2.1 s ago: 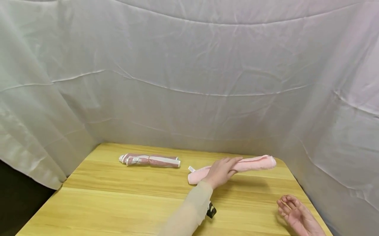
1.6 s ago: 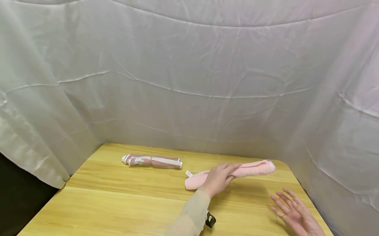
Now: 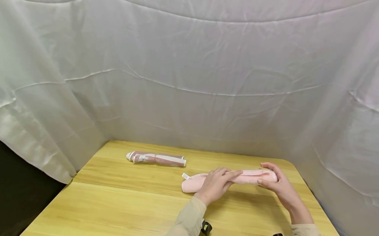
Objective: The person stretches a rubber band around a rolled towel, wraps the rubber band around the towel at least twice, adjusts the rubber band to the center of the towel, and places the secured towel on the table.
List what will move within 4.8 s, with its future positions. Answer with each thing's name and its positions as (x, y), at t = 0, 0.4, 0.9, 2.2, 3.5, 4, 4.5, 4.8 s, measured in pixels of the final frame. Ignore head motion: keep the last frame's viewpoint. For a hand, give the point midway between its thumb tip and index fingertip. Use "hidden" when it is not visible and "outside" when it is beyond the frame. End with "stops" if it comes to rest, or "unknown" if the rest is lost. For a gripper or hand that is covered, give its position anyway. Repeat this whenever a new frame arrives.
rolled pink towel: (233, 178) (234, 180) (230, 181) (223, 182) (205, 182) (206, 181) (204, 177) (203, 176)
thin tan rubber band: (262, 175) (260, 174) (257, 174) (244, 180) (226, 171) (229, 168) stops
left hand: (240, 177) (239, 177) (242, 178) (241, 176) (218, 162) (221, 164) (226, 166) (230, 169)
right hand: (260, 173) (258, 173) (255, 173) (246, 179) (249, 176) (246, 166) (244, 168) (244, 171)

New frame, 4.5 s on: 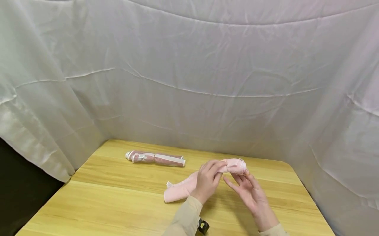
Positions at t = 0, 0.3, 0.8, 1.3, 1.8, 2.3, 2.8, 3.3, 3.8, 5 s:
rolled pink towel: (204, 176) (203, 176) (208, 177) (208, 176) (208, 177) (208, 176) (208, 176) (207, 178) (207, 181) (224, 186)
thin tan rubber band: (229, 167) (230, 168) (242, 176) (237, 176) (235, 175) (234, 176) (231, 173) (231, 174) hidden (226, 171)
left hand: (225, 166) (229, 169) (233, 177) (231, 176) (230, 176) (229, 175) (226, 172) (232, 175) (233, 175) (233, 168)
right hand: (243, 168) (243, 171) (238, 172) (235, 176) (235, 177) (239, 176) (240, 172) (241, 172) (235, 175) (225, 181)

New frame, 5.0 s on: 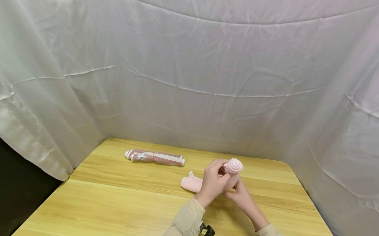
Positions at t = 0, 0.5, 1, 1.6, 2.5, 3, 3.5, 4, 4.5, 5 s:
rolled pink towel: (224, 186) (237, 181) (248, 175) (249, 174) (248, 181) (249, 184) stops
thin tan rubber band: (226, 170) (228, 165) (228, 166) (230, 169) (229, 169) (230, 172) (234, 175) stops
left hand: (233, 168) (224, 161) (225, 162) (226, 167) (225, 167) (227, 168) (226, 166) stops
right hand: (225, 181) (234, 178) (249, 174) (253, 173) (234, 176) (233, 175) (239, 183) (236, 178) (233, 178) (238, 184)

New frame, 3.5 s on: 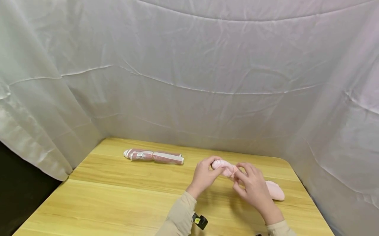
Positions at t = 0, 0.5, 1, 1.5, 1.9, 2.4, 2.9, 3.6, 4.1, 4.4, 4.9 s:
rolled pink towel: (248, 182) (247, 182) (247, 183) (247, 183) (250, 184) (253, 185) (257, 185) (251, 189) (250, 192) (251, 196) (244, 196)
left hand: (224, 164) (224, 164) (223, 165) (223, 165) (224, 168) (226, 172) (228, 171) (226, 172) (229, 176) (232, 178) (220, 168)
right hand: (238, 181) (234, 175) (232, 175) (236, 181) (235, 175) (236, 175) (237, 174) (233, 171) (235, 178) (239, 183) (237, 181)

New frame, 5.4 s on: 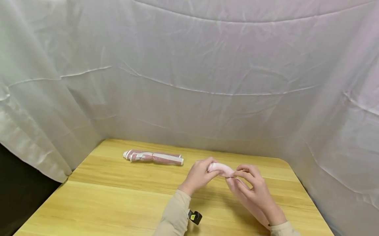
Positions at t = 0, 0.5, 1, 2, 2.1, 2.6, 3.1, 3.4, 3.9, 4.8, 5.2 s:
rolled pink towel: (242, 194) (247, 194) (249, 194) (245, 187) (245, 187) (247, 186) (244, 185) (240, 184) (239, 187) (241, 192) (242, 191)
left hand: (221, 169) (222, 167) (222, 166) (221, 165) (221, 166) (225, 172) (226, 179) (222, 176) (224, 175) (225, 177) (221, 173)
right hand: (234, 177) (230, 178) (231, 182) (233, 173) (232, 175) (235, 178) (233, 179) (229, 179) (231, 172) (231, 186) (234, 185)

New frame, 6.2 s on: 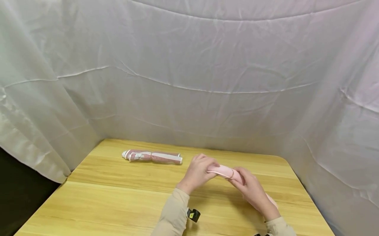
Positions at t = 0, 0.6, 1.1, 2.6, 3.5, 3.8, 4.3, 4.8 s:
thin tan rubber band: (232, 174) (229, 176) (223, 174) (232, 176) (225, 174) (225, 174) (223, 174) (229, 180)
left hand: (220, 169) (226, 176) (221, 173) (226, 177) (221, 169) (222, 171) (222, 173) (225, 174)
right hand: (231, 175) (231, 176) (229, 177) (232, 178) (229, 174) (230, 172) (226, 176) (231, 183)

